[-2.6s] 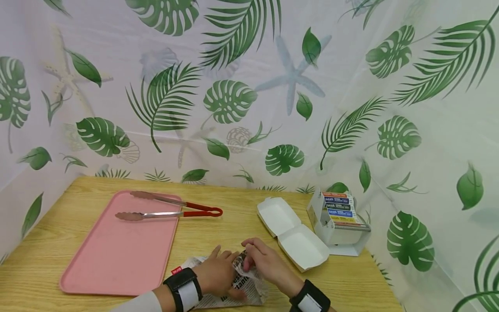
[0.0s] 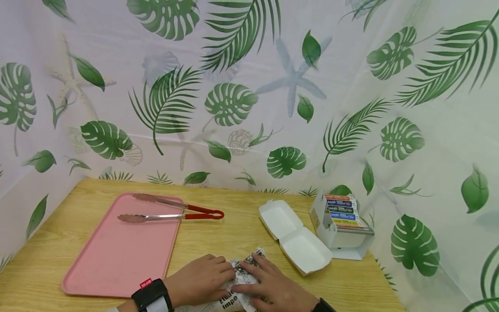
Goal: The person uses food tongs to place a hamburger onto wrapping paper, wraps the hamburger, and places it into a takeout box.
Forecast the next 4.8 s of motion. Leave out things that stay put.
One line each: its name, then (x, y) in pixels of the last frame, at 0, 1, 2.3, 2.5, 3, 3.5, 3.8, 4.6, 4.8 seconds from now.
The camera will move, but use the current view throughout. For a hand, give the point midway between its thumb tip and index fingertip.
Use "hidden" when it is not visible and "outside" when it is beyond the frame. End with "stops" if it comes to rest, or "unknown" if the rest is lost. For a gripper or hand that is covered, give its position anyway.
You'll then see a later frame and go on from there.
left hand: (243, 276) (245, 277) (239, 280) (242, 280) (241, 283) (223, 281) (212, 286) unknown
right hand: (249, 280) (252, 270) (252, 274) stops

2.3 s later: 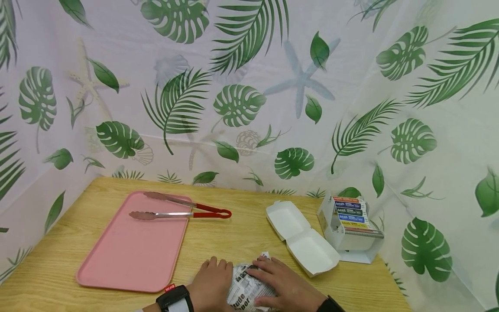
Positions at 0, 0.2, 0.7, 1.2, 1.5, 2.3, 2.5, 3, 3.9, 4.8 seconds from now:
left hand: (245, 279) (248, 279) (247, 282) (230, 280) (219, 284) unknown

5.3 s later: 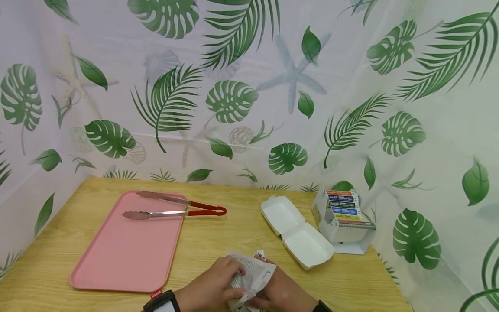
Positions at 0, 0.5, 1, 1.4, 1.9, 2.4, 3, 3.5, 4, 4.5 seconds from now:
left hand: (255, 273) (259, 269) (257, 277) (261, 279) (259, 284) (259, 291) (259, 294) (261, 286) (261, 280) (255, 275)
right hand: (251, 273) (253, 280) (252, 280) (256, 274) (256, 270) (262, 258) (269, 262) (271, 265) (281, 260) (278, 268)

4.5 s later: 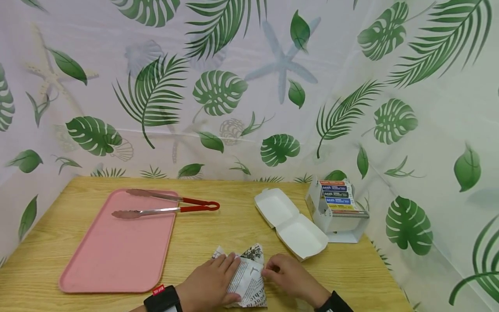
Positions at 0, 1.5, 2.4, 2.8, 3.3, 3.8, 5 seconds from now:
orange label sticker: hidden hidden (349, 215) (349, 215) (351, 216) (332, 198) (254, 277)
right hand: (272, 261) (359, 221) (358, 227) (359, 228) (365, 214) (339, 195) (262, 249)

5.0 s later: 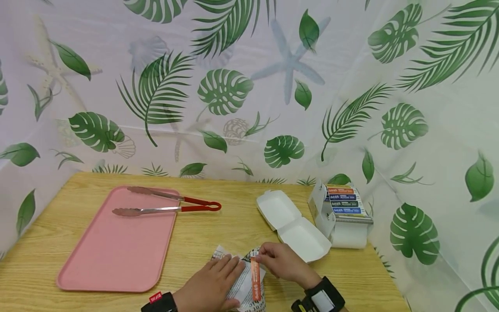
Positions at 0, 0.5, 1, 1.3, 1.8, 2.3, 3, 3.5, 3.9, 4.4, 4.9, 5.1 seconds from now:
hamburger in newsprint wrapping paper: (244, 281) (244, 281) (244, 281) (245, 281) (245, 280) (241, 278) (240, 279) (232, 279) (221, 279) (202, 281) (196, 284) (193, 284)
white clamshell takeout box: (291, 224) (291, 224) (291, 224) (291, 224) (291, 224) (291, 224) (291, 224) (292, 225) (291, 229) (264, 250) (257, 256) (252, 260)
orange label sticker: (256, 279) (256, 280) (257, 281) (257, 281) (258, 280) (257, 278) (253, 273) (244, 274) (233, 274) (214, 276) (209, 276) (209, 276)
left hand: (251, 272) (258, 281) (259, 286) (260, 286) (265, 281) (269, 278) (249, 267) (240, 269) (231, 270) (213, 271) (206, 271) (194, 262)
right hand: (264, 251) (264, 252) (263, 254) (264, 251) (274, 251) (275, 261) (269, 261) (298, 248) (294, 259) (259, 284) unknown

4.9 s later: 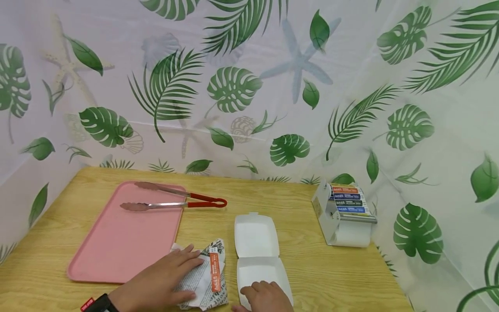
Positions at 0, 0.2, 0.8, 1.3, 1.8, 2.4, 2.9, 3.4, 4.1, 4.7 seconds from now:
hamburger in newsprint wrapping paper: (203, 277) (200, 277) (195, 276) (223, 262) (264, 275) (263, 278) (264, 280) (263, 284) (260, 285) (259, 282)
orange label sticker: (215, 270) (215, 270) (213, 270) (242, 261) (284, 272) (281, 274) (284, 277) (281, 282) (279, 282) (274, 278)
left hand: (213, 266) (202, 256) (192, 259) (219, 247) (257, 264) (254, 266) (258, 269) (260, 280) (257, 279) (253, 273)

